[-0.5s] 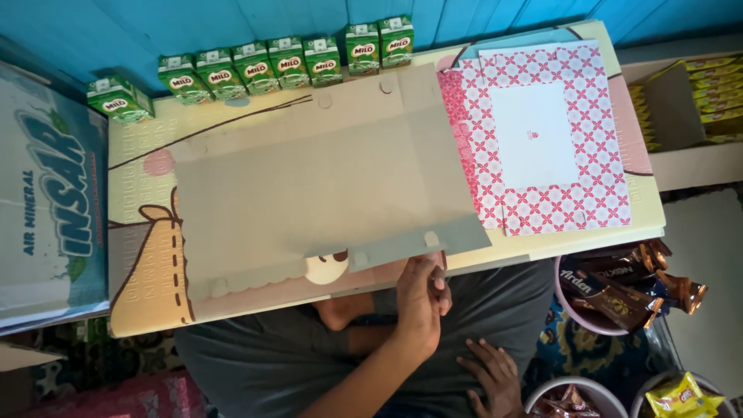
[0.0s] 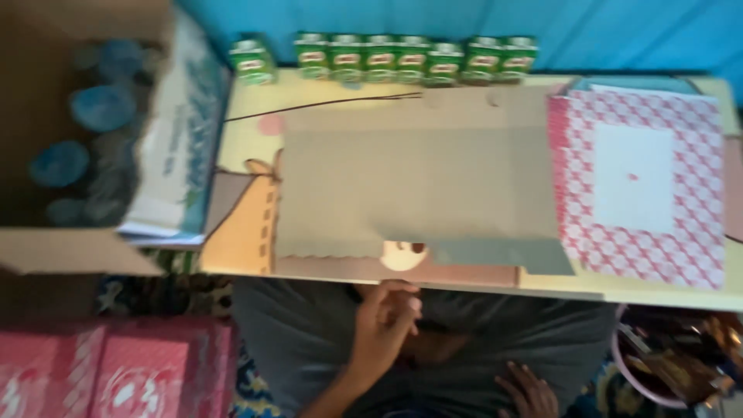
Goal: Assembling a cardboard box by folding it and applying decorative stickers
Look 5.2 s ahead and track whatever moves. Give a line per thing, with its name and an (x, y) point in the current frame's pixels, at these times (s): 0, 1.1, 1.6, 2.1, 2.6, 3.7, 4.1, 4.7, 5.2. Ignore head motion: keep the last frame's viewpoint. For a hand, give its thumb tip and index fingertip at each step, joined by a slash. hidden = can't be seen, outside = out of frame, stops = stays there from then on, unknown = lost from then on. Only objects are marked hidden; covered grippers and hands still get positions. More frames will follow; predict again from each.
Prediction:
flat grey cardboard box blank: (420, 183) (452, 181) (480, 192) stops
left hand: (415, 308)/(413, 290) (340, 263)/(341, 252) (373, 267)/(370, 258) (375, 260)/(368, 261) (376, 261)/(372, 255) (372, 265)/(373, 253) (361, 256)/(367, 249) (359, 255)/(363, 247) (354, 249)/(365, 244)
right hand: (494, 403)/(498, 376) (405, 260)/(401, 238) (430, 262)/(432, 250) (432, 252)/(438, 250) (432, 252)/(440, 253) (413, 262)/(415, 259) (402, 264)/(406, 261) (383, 262)/(387, 258) (379, 258)/(380, 258)

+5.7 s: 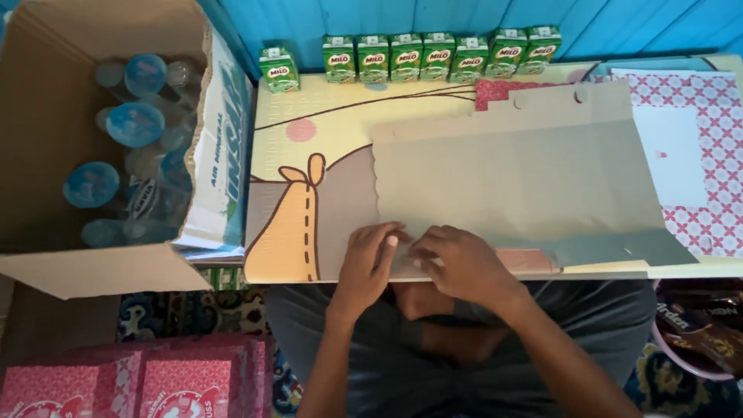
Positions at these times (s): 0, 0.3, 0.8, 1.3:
left hand: (395, 239)/(404, 227) (395, 237)/(406, 223) (402, 242)/(406, 226) (412, 252)/(410, 229)
right hand: (420, 262)/(422, 258) (421, 257)/(422, 256) (420, 264)/(423, 255) (472, 248)/(473, 251)

